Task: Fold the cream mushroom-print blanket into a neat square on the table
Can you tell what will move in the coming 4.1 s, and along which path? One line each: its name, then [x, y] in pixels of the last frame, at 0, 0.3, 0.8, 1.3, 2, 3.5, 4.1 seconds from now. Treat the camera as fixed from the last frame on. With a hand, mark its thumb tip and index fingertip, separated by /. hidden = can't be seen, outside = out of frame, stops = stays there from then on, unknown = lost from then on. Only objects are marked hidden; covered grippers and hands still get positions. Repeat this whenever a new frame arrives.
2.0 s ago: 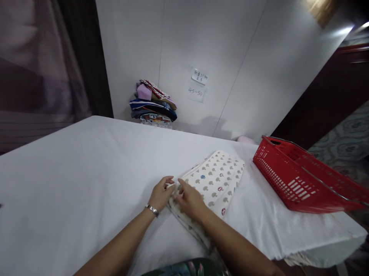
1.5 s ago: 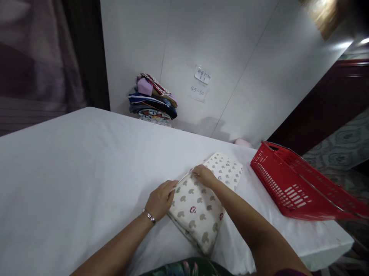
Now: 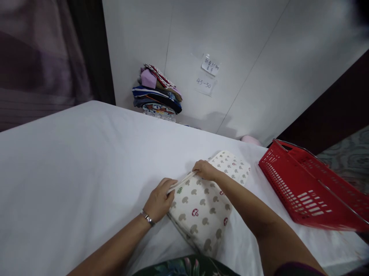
cream mushroom-print blanket: [208, 195] [208, 196] [209, 196] [208, 196] [210, 193] [186, 182] [187, 183]
left hand: [172, 190]/[178, 183] [174, 194]/[178, 183] [174, 202]/[178, 198] [170, 198]/[172, 193] [170, 195]/[171, 189] unknown
right hand: [198, 172]/[192, 173] [200, 176]/[194, 174] [198, 177]/[194, 175] [195, 178]/[191, 170] [210, 251]/[200, 232] [198, 184]/[194, 176] [188, 186]/[185, 172]

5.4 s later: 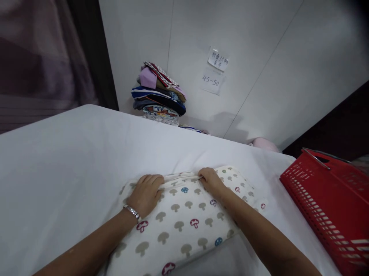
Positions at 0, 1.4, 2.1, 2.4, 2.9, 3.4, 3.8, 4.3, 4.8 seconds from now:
cream mushroom-print blanket: [187, 212] [187, 209] [188, 207] [188, 206] [187, 206] [187, 205] [187, 203] [187, 203] [189, 206]
left hand: [160, 189]/[164, 186] [160, 181]/[157, 181] [160, 180]/[157, 183] [159, 180]/[158, 182] [159, 180]/[158, 182] [159, 179]/[158, 181] [159, 178]/[157, 179] [141, 212]/[153, 193] [113, 260]/[141, 234]
right hand: [202, 178]/[198, 177] [222, 169]/[218, 166] [228, 167]/[227, 165] [232, 168]/[230, 166] [234, 167]/[234, 170] [236, 170]/[238, 172] [251, 186]/[253, 191] [257, 189]/[258, 202] [269, 205]/[266, 204]

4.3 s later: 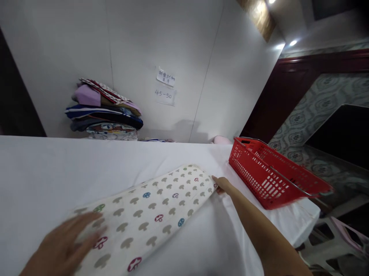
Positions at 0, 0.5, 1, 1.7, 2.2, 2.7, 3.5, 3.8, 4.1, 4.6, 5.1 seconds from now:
cream mushroom-print blanket: [151, 209] [152, 210] [156, 231] [158, 229] [151, 231] [148, 235] [147, 236] stops
left hand: [96, 236]/[109, 212] outside/[98, 258] outside/[75, 259] [84, 209]/[77, 218] [84, 208]/[75, 219] [81, 208]/[73, 221] [93, 208]/[90, 209] [88, 215]/[87, 214] [88, 217]/[86, 217] [88, 222]/[88, 221] [87, 222]/[87, 221]
right hand: [212, 176]/[215, 185] [219, 184]/[218, 184] [212, 202]/[211, 190] [182, 208]/[180, 195] [185, 193]/[182, 184] [181, 184]/[179, 184] [161, 192]/[155, 189] [156, 193]/[150, 189] [156, 193]/[149, 189] [147, 195]/[145, 195] [149, 195]/[144, 199]

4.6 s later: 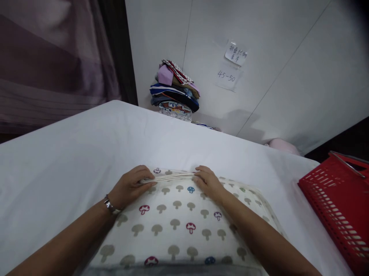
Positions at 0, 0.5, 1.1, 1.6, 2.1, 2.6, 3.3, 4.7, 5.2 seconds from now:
cream mushroom-print blanket: [190, 219] [190, 218] [190, 217] [189, 218] [189, 217] [188, 209] [190, 207] [197, 209] [200, 210]
left hand: [154, 182]/[154, 180] [153, 182]/[153, 180] [155, 171]/[155, 171] [154, 172]/[155, 173] [155, 171]/[156, 172] [152, 165]/[150, 158] [171, 186]/[172, 170] [165, 193]/[162, 174] [166, 194]/[163, 176]
right hand: [196, 179]/[193, 177] [197, 179]/[192, 181] [194, 178]/[191, 178] [191, 177]/[188, 179] [191, 176]/[188, 176] [189, 174]/[187, 172] [247, 190]/[248, 181] [232, 201]/[234, 188] [250, 205]/[250, 193]

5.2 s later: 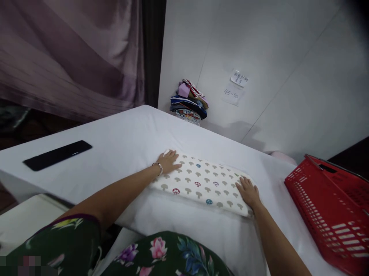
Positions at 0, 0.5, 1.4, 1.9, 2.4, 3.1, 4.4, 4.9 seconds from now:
left hand: [182, 164]/[179, 155] [170, 179]/[171, 168] [179, 150]/[176, 145] [195, 156]/[195, 155] [194, 157]/[195, 157] [192, 158]/[194, 161] [194, 154]/[192, 155] [199, 164]/[203, 159]
right hand: [239, 184]/[241, 178] [221, 193]/[222, 183] [244, 176]/[245, 169] [223, 167]/[219, 163] [222, 166]/[219, 163] [224, 167]/[220, 166] [223, 164]/[219, 162] [222, 164]/[220, 160]

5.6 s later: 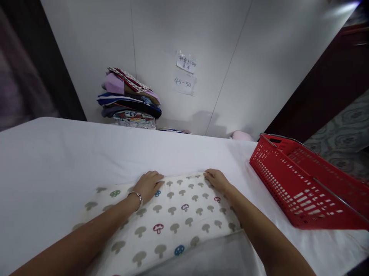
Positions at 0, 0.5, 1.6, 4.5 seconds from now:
cream mushroom-print blanket: [160, 216] [159, 216] [162, 219] [142, 208]
left hand: [163, 181]/[165, 179] [163, 180]/[167, 177] [154, 199]/[156, 183] unknown
right hand: [205, 174]/[204, 177] [203, 173]/[204, 175] [198, 198]/[198, 182] [210, 177]/[208, 175]

